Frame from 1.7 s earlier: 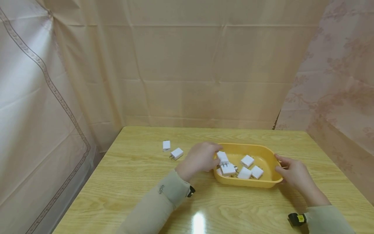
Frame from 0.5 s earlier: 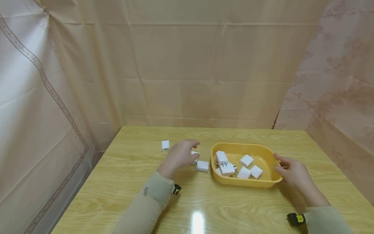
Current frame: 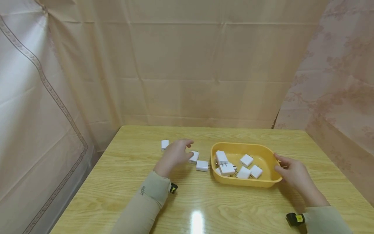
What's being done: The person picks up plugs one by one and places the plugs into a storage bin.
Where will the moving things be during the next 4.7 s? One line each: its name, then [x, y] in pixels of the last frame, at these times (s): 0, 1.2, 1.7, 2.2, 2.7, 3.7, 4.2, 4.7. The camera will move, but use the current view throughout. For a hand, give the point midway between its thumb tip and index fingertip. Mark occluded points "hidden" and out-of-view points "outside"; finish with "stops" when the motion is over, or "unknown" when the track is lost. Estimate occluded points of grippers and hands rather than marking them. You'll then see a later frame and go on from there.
white charger plug: [177, 152] [177, 152] [179, 151] [178, 152] [179, 152] [182, 149] [184, 146] [191, 146]
left hand: [194, 147] [182, 148] [180, 150] [178, 151] [178, 151] [182, 148] [184, 146] [191, 145]

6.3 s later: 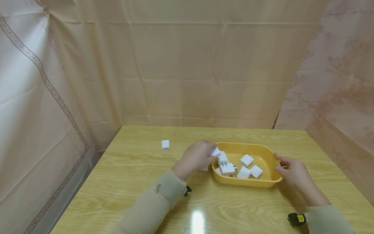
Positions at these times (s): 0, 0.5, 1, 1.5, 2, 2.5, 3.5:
white charger plug: [216, 151] [222, 152] [226, 152] [231, 153] [237, 157] stops
left hand: [217, 152] [221, 152] [226, 153] [230, 154] [232, 154] [229, 153] [208, 141]

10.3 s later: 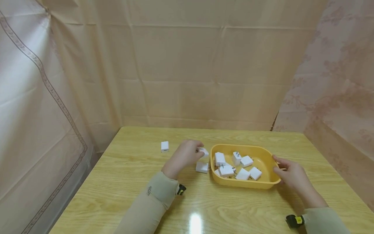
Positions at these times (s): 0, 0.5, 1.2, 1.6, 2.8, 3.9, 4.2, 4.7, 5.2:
white charger plug: [203, 152] [213, 150] [226, 153] [230, 156] [231, 156] [229, 159] stops
left hand: [205, 150] [215, 149] [227, 152] [230, 154] [228, 155] [214, 149] [209, 146] [207, 148] [206, 153]

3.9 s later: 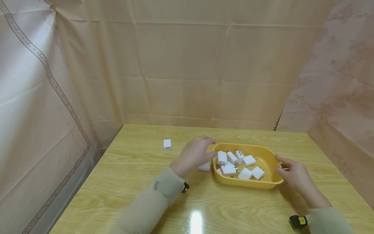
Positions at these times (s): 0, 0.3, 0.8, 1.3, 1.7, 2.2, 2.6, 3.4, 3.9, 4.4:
left hand: [217, 148] [211, 145] [210, 147] [209, 151] [208, 155] [207, 159] [206, 162] [203, 167] stops

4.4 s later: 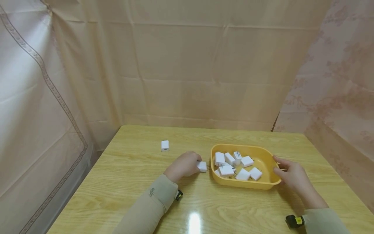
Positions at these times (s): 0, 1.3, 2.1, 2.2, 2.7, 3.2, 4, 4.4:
white charger plug: [202, 166] [201, 153] [214, 151] [216, 152] [228, 156] [235, 159] [242, 170] [242, 170]
left hand: [200, 167] [200, 155] [214, 153] [216, 154] [227, 158] [233, 161] [234, 160] [227, 155]

